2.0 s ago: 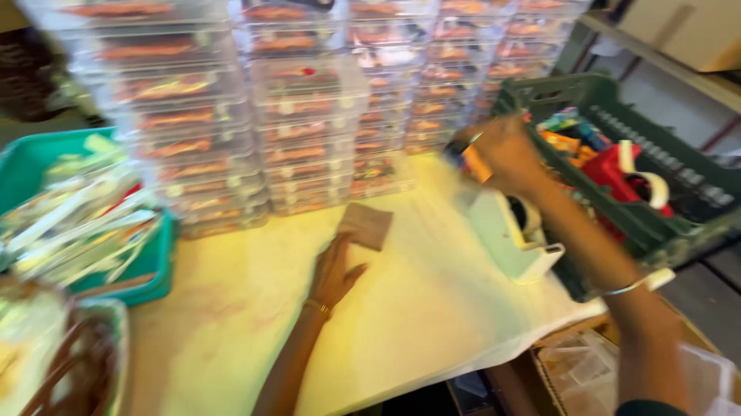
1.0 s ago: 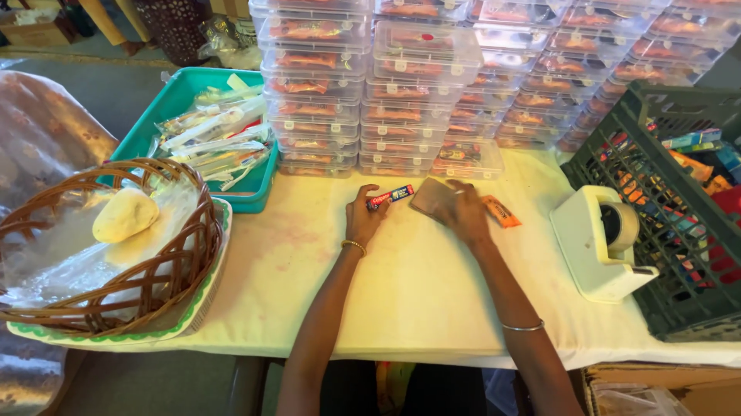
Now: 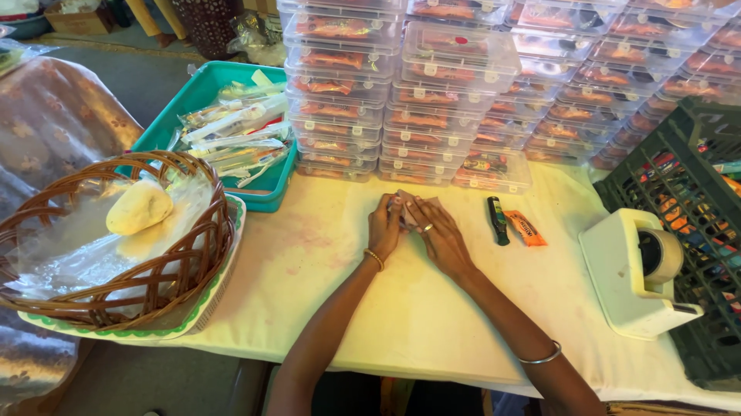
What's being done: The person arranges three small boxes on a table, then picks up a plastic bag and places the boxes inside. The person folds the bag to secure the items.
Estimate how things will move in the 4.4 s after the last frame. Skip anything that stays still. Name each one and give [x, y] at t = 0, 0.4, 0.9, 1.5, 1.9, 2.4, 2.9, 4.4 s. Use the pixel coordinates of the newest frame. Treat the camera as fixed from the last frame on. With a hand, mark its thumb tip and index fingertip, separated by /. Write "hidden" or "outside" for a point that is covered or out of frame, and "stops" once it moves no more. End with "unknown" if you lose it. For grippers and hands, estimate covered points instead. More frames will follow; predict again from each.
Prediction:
blue and red toothpaste pack: [397, 203] [400, 206] [417, 213] [409, 212] [404, 211] [399, 211] [393, 199] [392, 204]
brown sandpaper square: [411, 209] [423, 212] [432, 224] [418, 221] [411, 221] [413, 205] [409, 209] [407, 210]
left hand: [400, 199]/[403, 203] [406, 203]/[411, 206] [419, 215]/[420, 199] [410, 212]/[413, 196] [400, 220]/[405, 203] [402, 209]/[400, 206] [395, 200]/[394, 193] [398, 202]/[393, 197]
right hand: [417, 227]/[412, 202] [432, 227]/[416, 203] [433, 218]/[425, 203] [423, 223]/[423, 201] [409, 230]/[407, 203] [422, 201]/[424, 207] [416, 201]/[416, 188] [399, 218]/[404, 197]

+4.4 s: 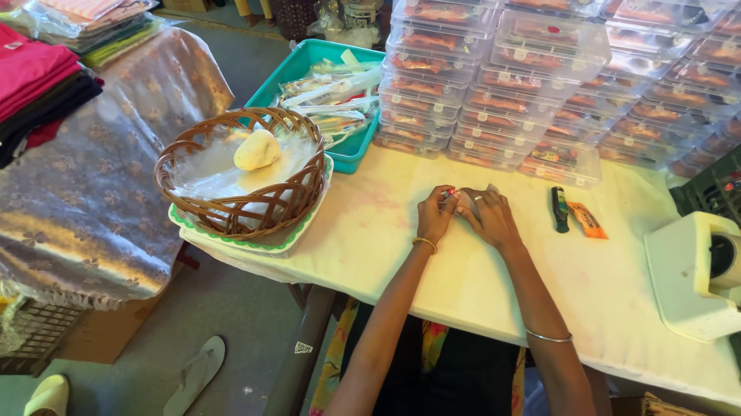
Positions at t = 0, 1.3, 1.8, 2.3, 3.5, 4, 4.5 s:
blue and red toothpaste pack: [450, 195] [451, 187] [457, 184] [443, 163] [437, 190] [428, 193] [483, 199]
brown sandpaper square: [470, 200] [470, 199] [487, 194] [459, 196] [457, 198] [450, 200] [516, 190]
left hand: [458, 194]/[453, 188] [450, 189]/[450, 175] [449, 178]/[448, 166] [441, 174]/[450, 173] [429, 166]/[422, 158] [417, 166]/[416, 168] [477, 206]/[471, 187]
right hand: [457, 209]/[465, 189] [462, 208]/[473, 188] [473, 186]/[482, 184] [452, 201]/[462, 183] [447, 206]/[458, 183] [441, 208]/[453, 186] [527, 180]/[499, 189]

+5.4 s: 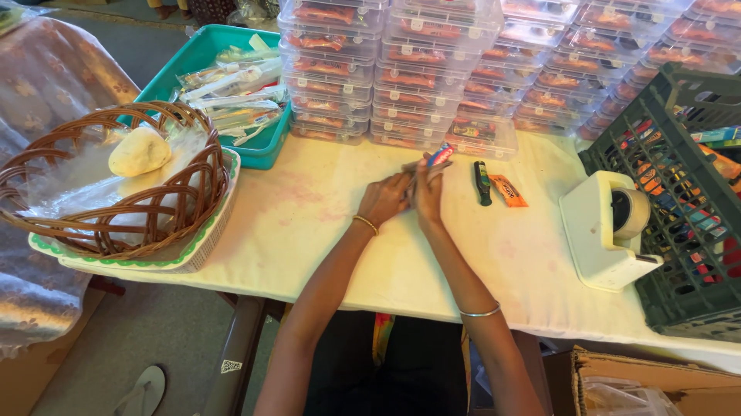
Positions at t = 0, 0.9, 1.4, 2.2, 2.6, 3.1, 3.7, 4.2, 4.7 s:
blue and red toothpaste pack: [435, 161] [434, 184] [405, 169] [382, 167] stops
brown sandpaper square: [415, 176] [476, 166] [443, 157] [395, 182] [400, 180] [398, 183] [408, 185] [403, 184] [400, 184]
left hand: [407, 196]/[407, 182] [423, 198]/[419, 184] [394, 162]/[386, 171] [385, 162]/[385, 159] [385, 160]/[387, 156] [386, 163]/[389, 156] [378, 159]/[377, 162] stops
right hand: [423, 159]/[419, 159] [471, 151]/[459, 156] [435, 151]/[427, 169] [384, 182]/[399, 166] [393, 178]/[407, 170] [393, 174]/[405, 187] [399, 173]/[413, 174] [393, 179]/[409, 184] [391, 183]/[408, 184]

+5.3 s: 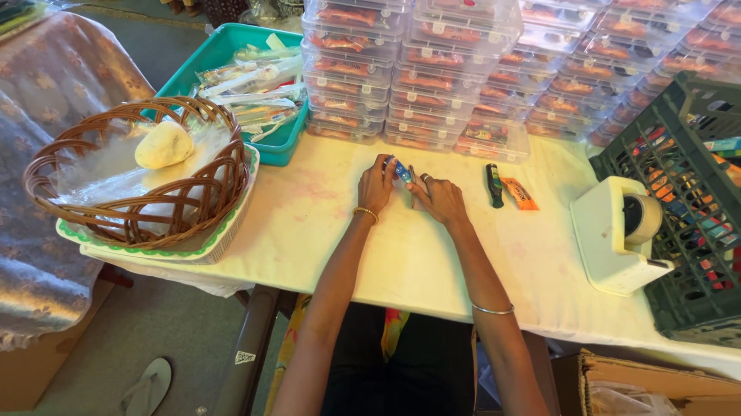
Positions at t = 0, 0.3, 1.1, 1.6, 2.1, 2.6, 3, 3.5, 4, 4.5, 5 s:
blue and red toothpaste pack: [401, 171] [401, 172] [397, 170] [397, 169] [398, 171] [397, 170] [400, 169] [402, 168] [408, 170] [402, 168] [407, 151]
left hand: [395, 159]/[393, 163] [395, 160]/[394, 164] [393, 157]/[393, 161] [394, 159]/[395, 157] [396, 161]/[397, 157] [397, 159]/[394, 162] [397, 159]/[395, 161] [389, 154]/[399, 153] [406, 165]/[410, 157] [395, 155]/[398, 155] [401, 164]/[404, 163]
right hand: [406, 185]/[423, 186] [405, 185]/[422, 188] [400, 188]/[418, 186] [398, 192]/[418, 179] [401, 187]/[418, 176] [394, 194]/[414, 183] [406, 190]/[419, 177] [404, 186]/[409, 183] [409, 184]/[425, 167] [395, 186]/[415, 161] [401, 188]/[412, 171]

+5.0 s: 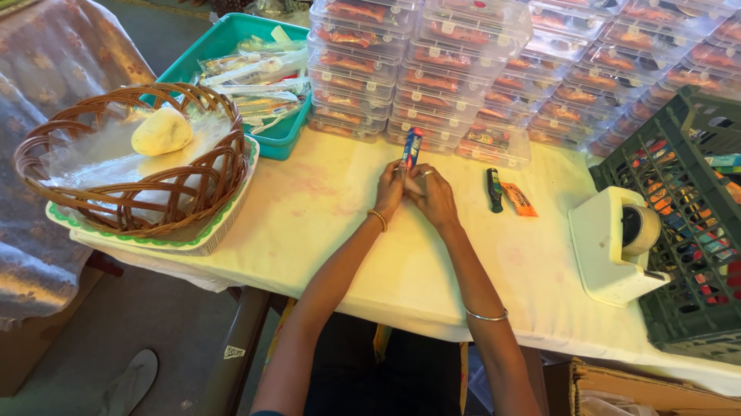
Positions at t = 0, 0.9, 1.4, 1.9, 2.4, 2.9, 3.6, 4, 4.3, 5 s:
blue and red toothpaste pack: [411, 151] [423, 164] [417, 179] [395, 177] [394, 176] [393, 175] [425, 173] [379, 159] [372, 156] [367, 155]
brown sandpaper square: [413, 184] [416, 170] [427, 173] [405, 183] [400, 178] [413, 176] [462, 162] [524, 163] [490, 174] [467, 171]
left hand: [405, 164]/[407, 163] [401, 160]/[409, 171] [418, 164]/[415, 178] [395, 154]/[398, 176] [393, 154]/[393, 175] [391, 150]/[399, 171] [422, 177]/[423, 165] [383, 164]/[380, 156] [371, 166]/[374, 159] [384, 168]/[379, 164]
right hand: [404, 188]/[416, 172] [406, 181]/[410, 154] [434, 167]/[437, 177] [393, 199]/[411, 169] [406, 188]/[411, 169] [412, 177]/[412, 180] [465, 157]/[467, 161] [520, 167]/[532, 163] [488, 190]/[497, 173] [468, 184]/[472, 168]

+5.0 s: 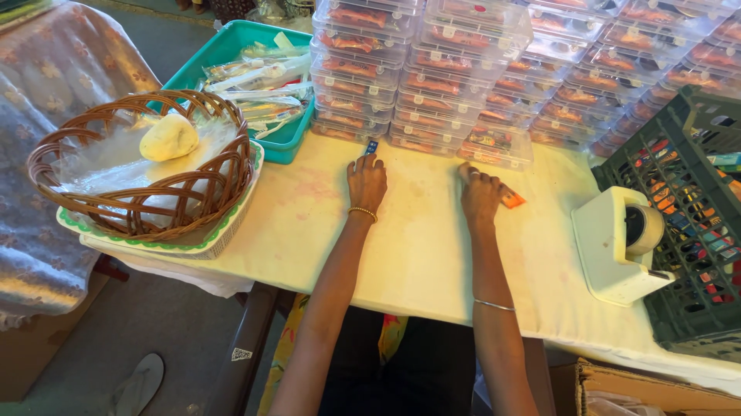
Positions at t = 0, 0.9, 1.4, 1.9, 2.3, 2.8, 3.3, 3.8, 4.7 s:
brown sandpaper square: [467, 172] [439, 171] [428, 173] [437, 160] [420, 181] [433, 175] [441, 172] stops
black and green tube: hidden [436, 170] [422, 171] [413, 172] [408, 174] [410, 168] stops
orange sachet: [507, 194] [484, 186] stops
left hand: [383, 170]/[379, 166] [394, 173]/[392, 171] [400, 176]/[399, 157] [410, 175]/[404, 165] [406, 180]/[407, 165] [401, 168]/[398, 151] [406, 166]/[403, 161] [406, 167]/[402, 160] [411, 172]/[404, 156]
right hand: [468, 185]/[472, 170] [438, 182]/[447, 170] [421, 179]/[429, 164] [433, 168]/[443, 150] [417, 175]/[423, 179] [433, 164]/[426, 178] [437, 163]/[442, 167] [435, 164]/[440, 165] [442, 162]/[441, 177]

